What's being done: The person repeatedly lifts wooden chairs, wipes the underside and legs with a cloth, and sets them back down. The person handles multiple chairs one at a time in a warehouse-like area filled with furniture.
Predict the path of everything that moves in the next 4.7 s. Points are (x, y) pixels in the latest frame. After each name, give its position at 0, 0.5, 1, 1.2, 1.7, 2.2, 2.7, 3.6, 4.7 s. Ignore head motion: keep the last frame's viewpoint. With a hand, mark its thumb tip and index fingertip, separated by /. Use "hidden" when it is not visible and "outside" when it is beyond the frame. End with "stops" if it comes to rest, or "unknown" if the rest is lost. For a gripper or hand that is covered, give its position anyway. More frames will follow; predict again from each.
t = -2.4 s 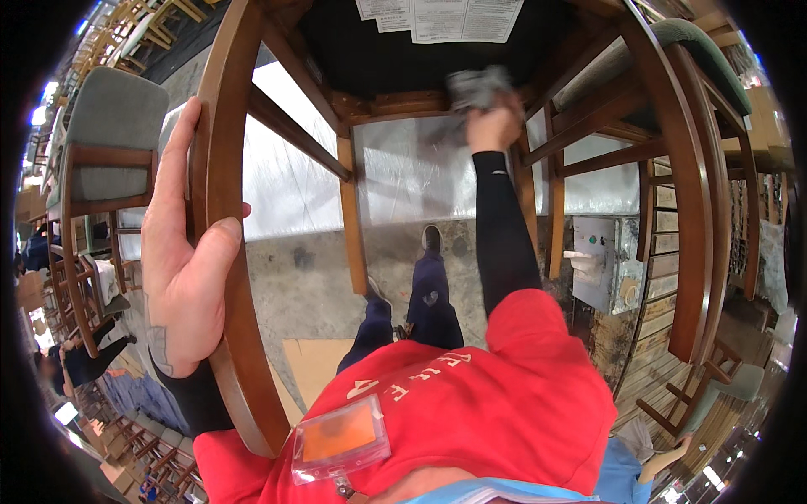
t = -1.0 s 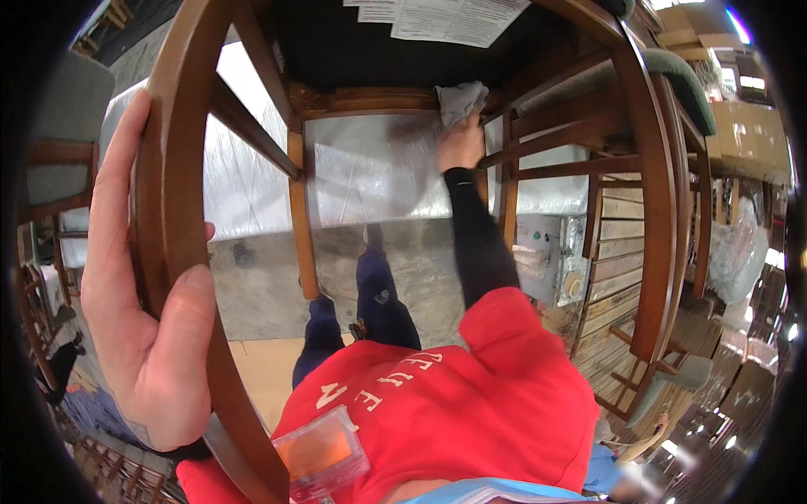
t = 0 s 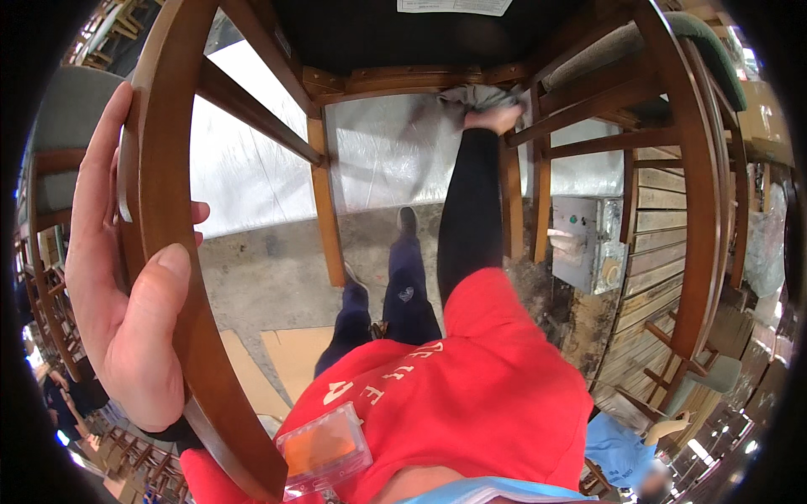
grey wiping cloth: (479, 98) (331, 105) (330, 120) (335, 55) (313, 86) (333, 89) (335, 88) outside (507, 2)
wooden chair with green upholstery: (416, 63) (453, 60) (419, 59) (472, 47) (414, 23) (360, 14) outside (480, 18) (448, 36)
left hand: (171, 249)/(120, 87) (189, 221)/(151, 72) (185, 228)/(143, 84) (204, 210)/(166, 46) (198, 217)/(157, 59) (196, 220)/(167, 59) (196, 213)/(165, 49) (198, 217)/(170, 46) (171, 224)/(149, 67)
right hand: (501, 96)/(497, 94) (342, 95)/(376, 80) (325, 92)/(341, 94) (321, 82)/(343, 57) (320, 100)/(322, 71) (344, 92)/(341, 75) (345, 94)/(341, 72) outside (585, 1)/outside

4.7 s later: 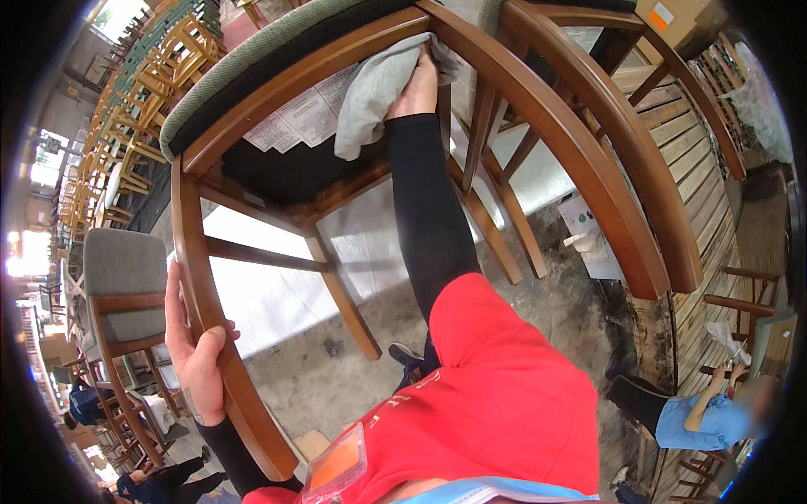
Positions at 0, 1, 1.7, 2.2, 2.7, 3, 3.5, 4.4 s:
grey wiping cloth: (375, 91) (384, 87) (438, 142) (430, 145) (410, 170) (333, 270) (369, 360) (352, 259)
wooden chair with green upholstery: (322, 170) (323, 170) (342, 161) (341, 163) (345, 170) (345, 167) (336, 163) (343, 146)
left hand: (214, 337)/(175, 263) (214, 335)/(176, 260) (213, 338)/(177, 264) (213, 340)/(178, 268) (217, 337)/(177, 266) (221, 332)/(180, 265) (219, 333)/(180, 270) (208, 270)/(189, 224)
right hand: (425, 42)/(404, 32) (424, 43)/(411, 36) (411, 154)/(441, 142) (409, 153)/(429, 144) (388, 174)/(402, 155) (329, 290)/(322, 268) (359, 362)/(368, 352) (360, 272)/(377, 261)

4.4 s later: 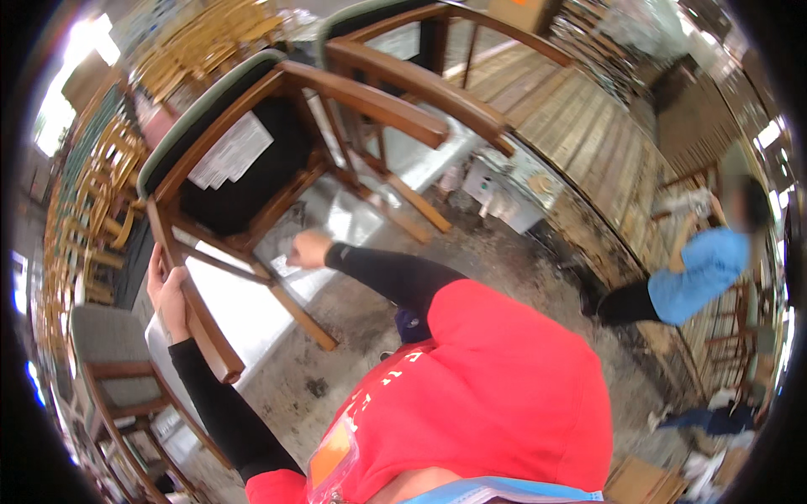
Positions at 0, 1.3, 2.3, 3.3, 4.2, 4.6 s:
grey wiping cloth: (285, 262) (306, 223) stops
wooden chair with green upholstery: (258, 183) (245, 196) stops
wooden chair with green upholstery: (397, 63) (422, 62) (425, 62) (499, 42) (583, 37) (581, 41)
left hand: (177, 270)/(161, 243) (472, 133)/(491, 136) (345, 130)/(345, 155) (368, 53)/(370, 57) (577, 23)/(569, 19) (458, 212)/(454, 228)
right hand: (292, 267)/(304, 258) (387, 76)/(375, 75) (506, 85)/(461, 68) (551, 10)/(546, 13) (604, 76)/(598, 75) (558, 130)/(557, 133)

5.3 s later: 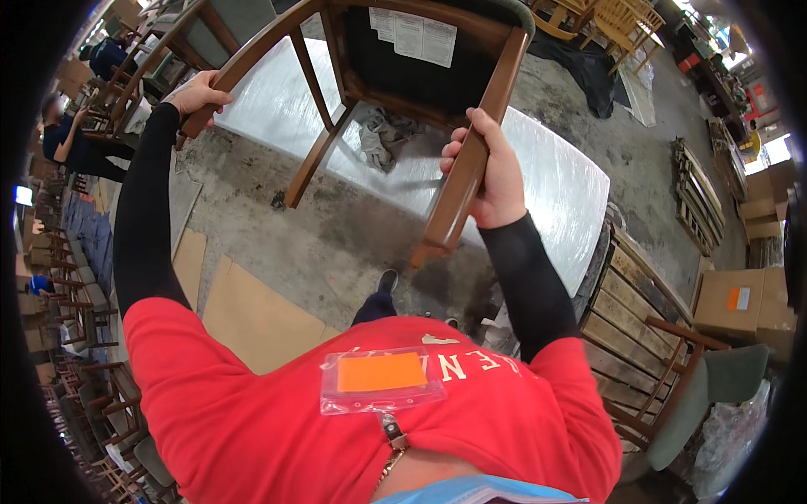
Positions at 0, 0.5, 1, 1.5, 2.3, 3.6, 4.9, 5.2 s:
wooden chair with green upholstery: (410, 82) (499, 121) (595, 184) (585, 171) (558, 173) stops
wooden chair with green upholstery: (202, 38) (202, 38) (202, 38) (202, 38) (202, 38) (184, 44) (217, 42) (216, 43)
left hand: (242, 93)/(238, 85) (329, 155)/(324, 136) (528, 216)/(507, 221) (522, 221)/(497, 220) (127, 396)/(128, 390) (122, 76)/(123, 71) (135, 81)/(144, 78) (133, 90)/(142, 85)
right hand: (483, 113)/(473, 122) (639, 222)/(617, 213) (693, 295)/(677, 282) (694, 284)/(674, 263) (364, 307)/(376, 308) (133, 97)/(152, 84) (183, 58)/(199, 57) (194, 55)/(212, 52)

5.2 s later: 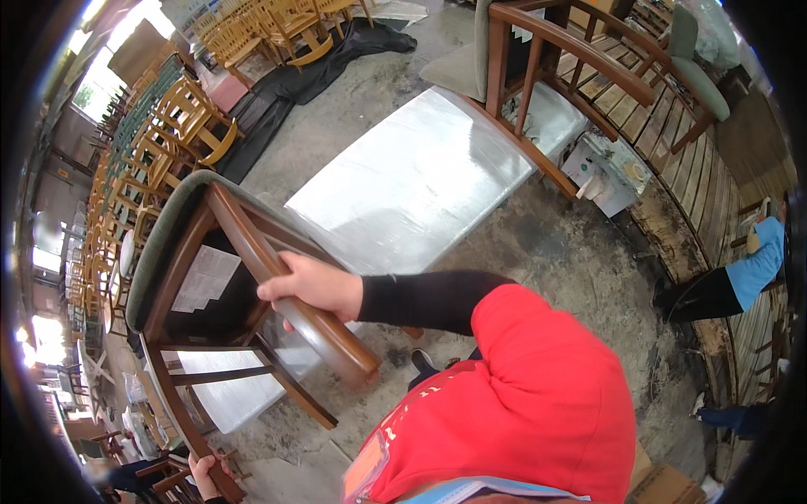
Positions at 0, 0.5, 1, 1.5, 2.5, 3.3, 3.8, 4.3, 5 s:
grey wiping cloth: hidden hidden hidden hidden (616, 153) (476, 27) (579, 82) (468, 27) (477, 107)
wooden chair with green upholstery: (227, 296) (371, 128) (447, 74) (446, 83) (466, 82) (430, 81) (427, 90) (427, 96) (409, 117)
left hand: (205, 455)/(202, 442) (276, 359)/(267, 347) (387, 177)/(377, 181) (392, 212)/(368, 214) (401, 163)/(378, 139) (458, 196)/(443, 207) (459, 177)/(441, 198) (456, 176)/(444, 202) (351, 193)/(314, 168)
right hand: (262, 292)/(266, 277) (468, 82)/(457, 98) (555, 43)/(534, 48) (539, 94)/(516, 104) (657, 146)/(650, 120) (458, 16)/outside (593, 85)/(578, 62) (469, 22)/(460, 2) (550, 132)/(525, 95)

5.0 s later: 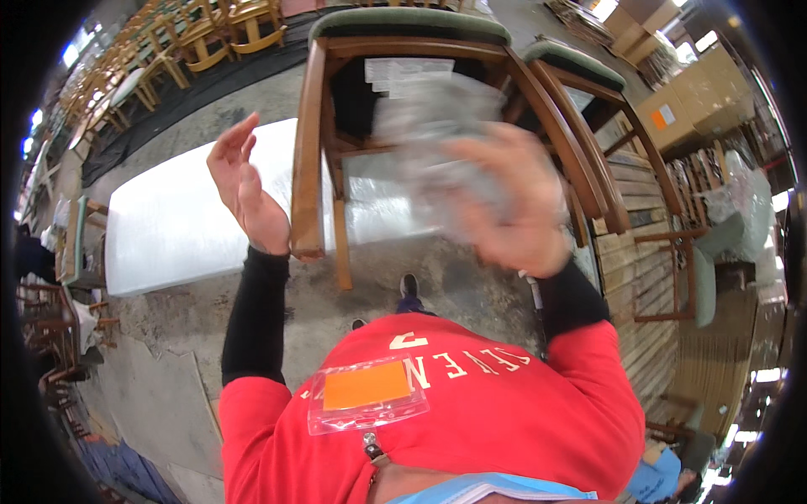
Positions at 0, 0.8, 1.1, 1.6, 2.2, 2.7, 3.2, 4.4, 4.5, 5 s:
grey wiping cloth: (441, 145) (282, 258) (370, 66) (313, 143) (336, 141) (394, 183) (501, 150) (468, 178) (467, 180) (491, 154)
left hand: (257, 159)/(251, 121) (153, 234)/(145, 177) (306, 154)/(285, 119) (374, 168)/(313, 133) (379, 203)/(319, 145) (365, 182)/(328, 144) (362, 185)/(330, 145) (356, 201)/(324, 163) (358, 201)/(328, 161) (359, 199)/(336, 164)
right hand: (464, 207)/(454, 158) (292, 240)/(291, 226) (354, 82)/(357, 67) (308, 153)/(312, 142) (308, 167)/(315, 144) (409, 182)/(405, 177) (488, 148)/(490, 159) (475, 192)/(487, 182) (476, 192)/(487, 182) (503, 145)/(513, 137)

